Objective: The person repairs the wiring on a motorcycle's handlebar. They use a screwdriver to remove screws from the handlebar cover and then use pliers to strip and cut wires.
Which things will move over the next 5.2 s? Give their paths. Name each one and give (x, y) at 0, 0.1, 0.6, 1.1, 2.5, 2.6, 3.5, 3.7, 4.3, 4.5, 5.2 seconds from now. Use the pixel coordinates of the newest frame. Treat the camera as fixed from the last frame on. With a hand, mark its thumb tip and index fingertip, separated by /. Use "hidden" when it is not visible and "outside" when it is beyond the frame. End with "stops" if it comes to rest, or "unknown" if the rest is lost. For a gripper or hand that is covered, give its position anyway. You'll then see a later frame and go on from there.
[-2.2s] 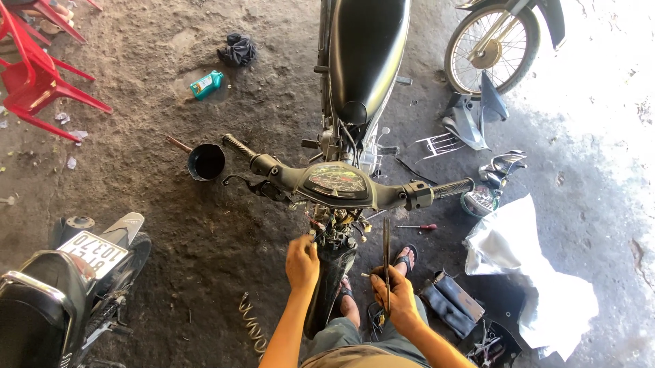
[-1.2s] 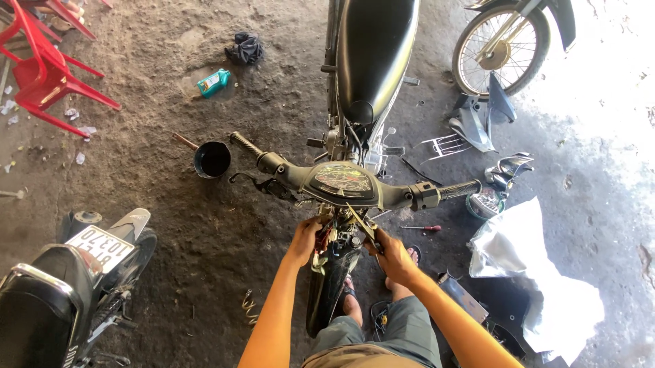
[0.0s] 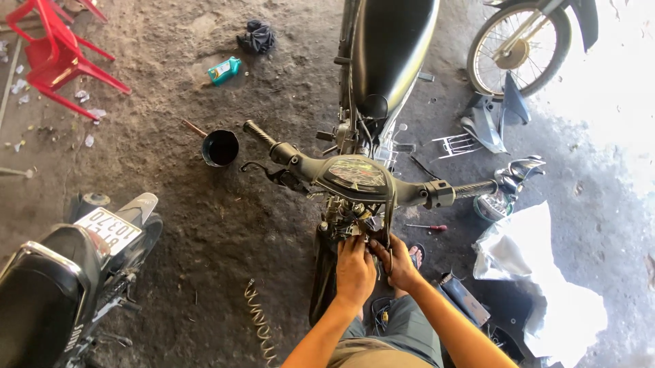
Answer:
metal scissors with black handles: (389, 233) (390, 232) (395, 228) (387, 234) (384, 238) (384, 238) (381, 237) (385, 236) (377, 238) (379, 237) (384, 261)
left hand: (366, 250)/(365, 234) (364, 248)/(367, 238) (335, 217)/(339, 225) (324, 223)/(321, 214) (365, 253)/(365, 246) (364, 253)/(364, 246) (363, 251)/(363, 245) (363, 252)/(365, 244) (362, 251)/(363, 244) (363, 251)/(362, 242) (309, 226)/(308, 226)
right hand: (371, 242)/(368, 236) (373, 241)/(369, 237) (377, 235)/(374, 234) (380, 248)/(385, 246) (378, 255)/(383, 252) (377, 255)/(379, 251) (372, 252)/(371, 248) (374, 251)/(374, 248) (370, 254)/(371, 247) (372, 253)/(373, 250) (385, 280)/(385, 271)

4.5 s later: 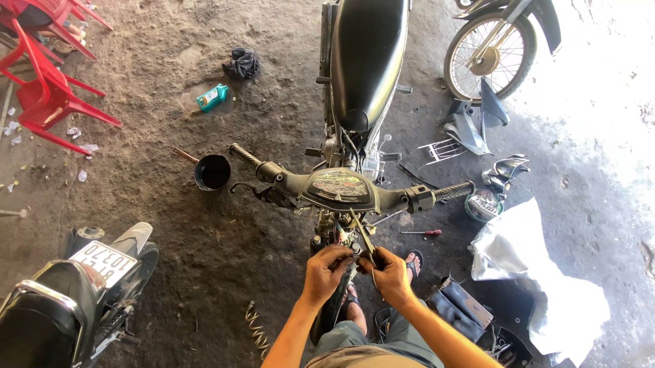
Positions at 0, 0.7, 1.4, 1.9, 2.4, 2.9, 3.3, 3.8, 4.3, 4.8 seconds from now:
metal scissors with black handles: (367, 244) (377, 268) (440, 302) (438, 301) (437, 222) (434, 202) (451, 226) (440, 250) (426, 257) (405, 333)
left hand: (350, 260)/(349, 251) (299, 240)/(298, 240) (309, 211)/(308, 208) (336, 223)/(337, 228) (332, 219)/(322, 212) (331, 208)/(330, 197) (328, 204)/(332, 201) (323, 184)/(331, 186) (322, 191)/(330, 183) (280, 213)/(283, 212)
right hand: (361, 262)/(362, 258) (378, 287)/(377, 278) (428, 313)/(428, 314) (434, 297)/(441, 292) (422, 204)/(420, 201) (403, 194)/(407, 195) (397, 192)/(404, 197) (390, 202)/(393, 211) (385, 202)/(389, 211) (380, 274)/(379, 273)

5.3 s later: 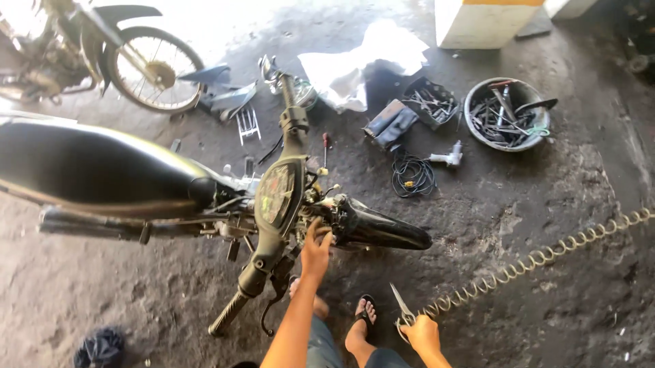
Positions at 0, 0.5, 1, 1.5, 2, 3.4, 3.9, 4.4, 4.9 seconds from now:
metal scissors with black handles: (405, 313) (439, 305) (428, 269) (428, 269) (428, 269) (428, 269) hidden hidden hidden
red and green wire harness with white connectors: hidden (334, 221) (330, 218) (349, 233) (327, 259) (298, 260) (311, 262) (316, 245) (317, 243)
left hand: (331, 234)/(323, 220) (344, 227)/(342, 221) (340, 222)/(340, 218) (342, 224)/(347, 218) (331, 256)/(323, 252) (273, 266)/(270, 259) (284, 265)/(284, 262) (286, 226)/(292, 212) (291, 225)/(296, 216)
right hand: (402, 326)/(415, 326) (439, 318)/(450, 313) (400, 285)/(402, 277) (409, 305)/(411, 298) (348, 267)/(347, 253) (329, 281)/(320, 276) (294, 266)/(290, 256) (312, 239)/(313, 236) (309, 234)/(313, 234)

